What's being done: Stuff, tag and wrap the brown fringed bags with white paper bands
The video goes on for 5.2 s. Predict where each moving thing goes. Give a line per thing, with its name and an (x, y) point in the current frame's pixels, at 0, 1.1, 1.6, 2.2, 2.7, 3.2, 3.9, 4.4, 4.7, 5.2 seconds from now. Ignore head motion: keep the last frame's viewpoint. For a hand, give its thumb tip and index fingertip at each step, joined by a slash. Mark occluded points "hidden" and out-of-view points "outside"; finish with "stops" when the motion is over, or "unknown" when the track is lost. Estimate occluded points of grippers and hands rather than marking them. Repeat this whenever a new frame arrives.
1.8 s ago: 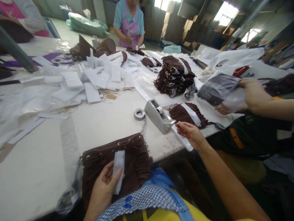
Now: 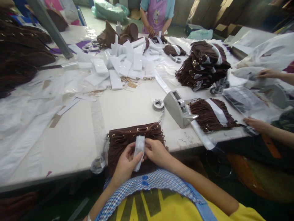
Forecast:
brown fringed bag: (136, 148) (137, 147) (136, 143) (134, 140) (136, 143) (135, 140) (139, 145) (138, 138) (138, 138) (137, 136)
left hand: (142, 152)/(139, 143) (134, 120)/(134, 117) (144, 133)/(145, 133) (137, 125)/(138, 125) (133, 124)/(135, 118) (137, 128)/(136, 118) (141, 144)/(139, 141) (140, 144)/(141, 138) (140, 139)/(140, 135) (103, 156)/(99, 152)
right hand: (144, 148)/(140, 150) (163, 110)/(163, 107) (147, 101)/(147, 97) (145, 133)/(138, 129) (141, 127)/(139, 120) (144, 119)/(141, 108) (160, 137)/(156, 135) (157, 148)/(162, 134) (155, 143)/(159, 131) (156, 139)/(159, 132)

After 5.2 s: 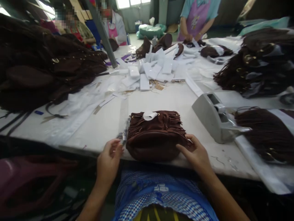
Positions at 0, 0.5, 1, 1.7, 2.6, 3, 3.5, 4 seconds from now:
brown fringed bag: (155, 135) (156, 134) (157, 132) (155, 131) (156, 129) (158, 132) (158, 131) (158, 129)
left hand: (121, 144)/(119, 140) (133, 142)/(135, 134) (134, 144)/(132, 140) (136, 140)/(131, 138) (146, 147)/(143, 140) (148, 145)/(145, 140) (150, 159)/(151, 151) (151, 164)/(152, 149)
right hand: (177, 145)/(183, 138) (178, 144)/(182, 138) (184, 144)/(189, 139) (181, 145)/(182, 140) (179, 140)/(179, 133) (188, 155)/(189, 155) (161, 168)/(158, 148) (157, 165)/(154, 147)

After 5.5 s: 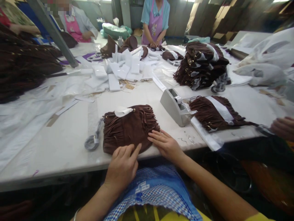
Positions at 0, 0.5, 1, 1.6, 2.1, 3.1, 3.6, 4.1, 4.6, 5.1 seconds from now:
white foam pad: hidden hidden hidden hidden hidden (114, 81) (114, 81) (112, 78) (124, 93) (127, 162)
left hand: (134, 158)/(141, 145) (128, 170)/(135, 158) (132, 153)/(130, 138) (106, 151)/(113, 149) (128, 140)/(129, 125) (136, 149)/(141, 137) (138, 149)/(140, 138) unknown
right hand: (155, 145)/(147, 140) (134, 141)/(127, 131) (136, 141)/(128, 130) (137, 141)/(128, 130) (135, 141)/(128, 129) (163, 135)/(153, 132) (122, 86)/(121, 84) (110, 84)/(112, 82) (146, 102)/(139, 96) (148, 160)/(138, 161)

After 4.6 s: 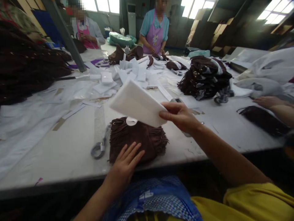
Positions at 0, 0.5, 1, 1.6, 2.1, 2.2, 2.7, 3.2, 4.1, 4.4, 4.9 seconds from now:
brown fringed bag: (138, 141) (140, 139) (138, 139) (139, 140) (139, 137) (139, 137) (137, 140) (136, 140) (135, 135) (134, 137) (134, 139)
white foam pad: (139, 104) (137, 174) (144, 162) hidden hidden hidden hidden hidden hidden hidden hidden
long white paper band: hidden hidden hidden hidden hidden hidden (204, 131) (206, 128) (159, 129) (156, 126) (153, 130)
left hand: (131, 162)/(144, 151) (118, 154)/(141, 144) (136, 165)/(145, 154) (140, 168)/(145, 161) (142, 160)/(148, 153) (141, 159)/(150, 149) (141, 159)/(151, 150) (142, 158)/(150, 150) (138, 150)/(149, 143) (136, 154)/(149, 148) (138, 154)/(148, 156)
right hand: (160, 114)/(153, 107) (158, 172)/(148, 173) (155, 161)/(148, 159) (155, 164)/(148, 161) (154, 163)/(148, 162) (154, 162)/(148, 162) (193, 113)/(194, 112) (192, 111)/(197, 116) (149, 144)/(143, 138) (148, 133)/(143, 129) (141, 142)/(137, 139)

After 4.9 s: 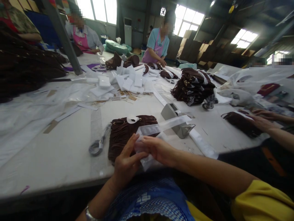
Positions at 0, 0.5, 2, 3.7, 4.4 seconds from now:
brown fringed bag: (133, 139) (132, 139) (135, 140) (130, 134) (128, 132)
long white paper band: (152, 130) (149, 131) (137, 132) (129, 125) (128, 126)
left hand: (137, 154)/(147, 155) (139, 158)/(144, 160) (139, 155)/(142, 157) (127, 159)/(136, 135) (131, 154)/(139, 135)
right hand: (141, 141)/(137, 139) (145, 136)/(142, 137) (129, 116)/(134, 119) (141, 126)/(141, 124) (140, 130)/(138, 127)

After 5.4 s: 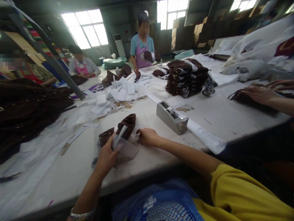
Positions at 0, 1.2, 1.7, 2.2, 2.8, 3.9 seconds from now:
brown fringed bag: (118, 139) (123, 140) (121, 141) (122, 141) stops
long white paper band: (120, 139) (127, 140) (116, 134) (122, 140) (124, 140) (125, 142)
left hand: (121, 142)/(117, 132) (129, 155)/(130, 142) (133, 154)/(126, 140) (129, 159)/(130, 150) (124, 163)/(129, 149) (130, 158)/(129, 147)
right hand: (138, 142)/(137, 136) (147, 155)/(140, 147) (124, 141)/(117, 141) (130, 163)/(123, 163) (147, 164)/(138, 160) (148, 199)/(139, 199)

